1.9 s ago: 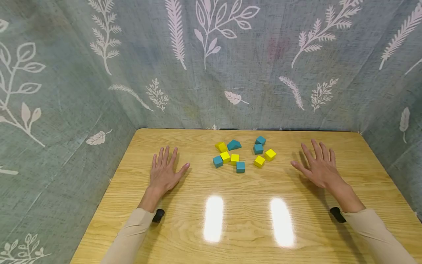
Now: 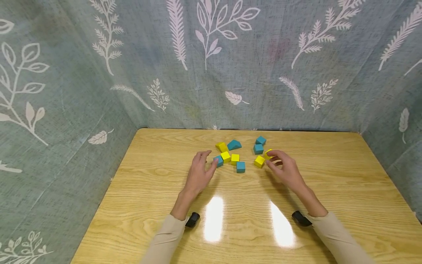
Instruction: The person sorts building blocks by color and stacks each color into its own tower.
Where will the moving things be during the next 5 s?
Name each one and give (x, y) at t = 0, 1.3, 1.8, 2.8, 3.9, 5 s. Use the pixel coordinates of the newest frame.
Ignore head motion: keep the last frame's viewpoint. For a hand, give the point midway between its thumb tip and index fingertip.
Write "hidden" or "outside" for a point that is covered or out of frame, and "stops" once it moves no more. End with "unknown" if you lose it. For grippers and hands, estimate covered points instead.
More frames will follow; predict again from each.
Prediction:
blue cube: (241, 167) (241, 167) (240, 167) (237, 179) (224, 195) (222, 195)
left hand: (209, 156) (236, 166) (235, 168) (230, 180) (219, 196) (219, 198)
right hand: (263, 159) (239, 167) (237, 168) (233, 181) (219, 196) (218, 193)

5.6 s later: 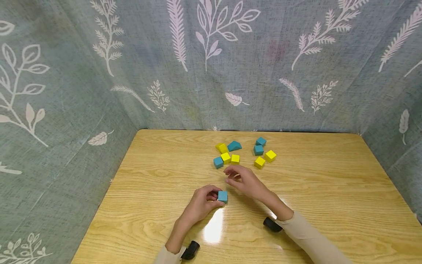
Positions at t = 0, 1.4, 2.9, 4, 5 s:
blue cube: (218, 162) (218, 170) (232, 196) stops
right hand: (220, 177) (212, 171) (226, 199) (231, 186) (247, 155)

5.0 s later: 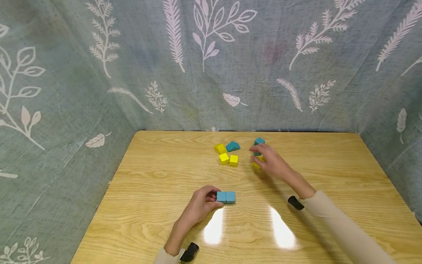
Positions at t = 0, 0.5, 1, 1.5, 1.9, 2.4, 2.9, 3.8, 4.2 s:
blue cube: (256, 152) (256, 152) (256, 150) (256, 150) (253, 153) (252, 162) (249, 179) (237, 190) (228, 192)
right hand: (246, 155) (250, 149) (251, 151) (251, 150) (249, 154) (248, 164) (246, 180) (232, 193) (224, 195)

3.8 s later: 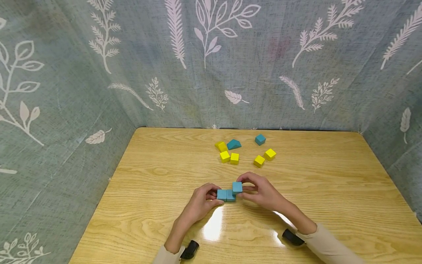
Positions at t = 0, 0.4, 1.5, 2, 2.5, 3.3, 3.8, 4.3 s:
blue cube: (237, 188) (229, 190) (222, 191) stops
right hand: (233, 191) (224, 193) (217, 195) (221, 189) (234, 170) (245, 150) (251, 140) (252, 139)

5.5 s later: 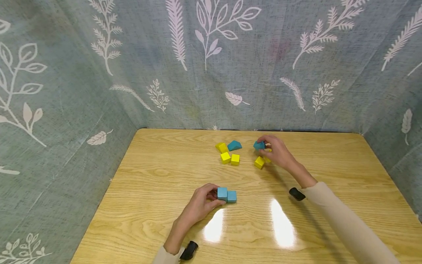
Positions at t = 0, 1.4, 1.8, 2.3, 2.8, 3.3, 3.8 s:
blue cube: (260, 145) (248, 173) (241, 182) (235, 190) (232, 192) stops
right hand: (253, 147) (245, 177) (237, 185) (230, 192) (227, 195) (226, 195) (230, 181)

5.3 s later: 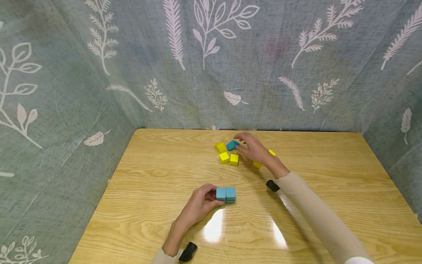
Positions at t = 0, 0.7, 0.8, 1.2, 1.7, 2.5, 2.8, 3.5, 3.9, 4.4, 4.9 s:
blue triangular block: (233, 145) (233, 145) (233, 146) (236, 147) (241, 147) (245, 156) (243, 164) (236, 179) (230, 186) (228, 189) (227, 190)
right hand: (230, 143) (229, 145) (230, 146) (232, 146) (237, 148) (242, 159) (240, 167) (233, 182) (227, 189) (223, 192) (223, 195)

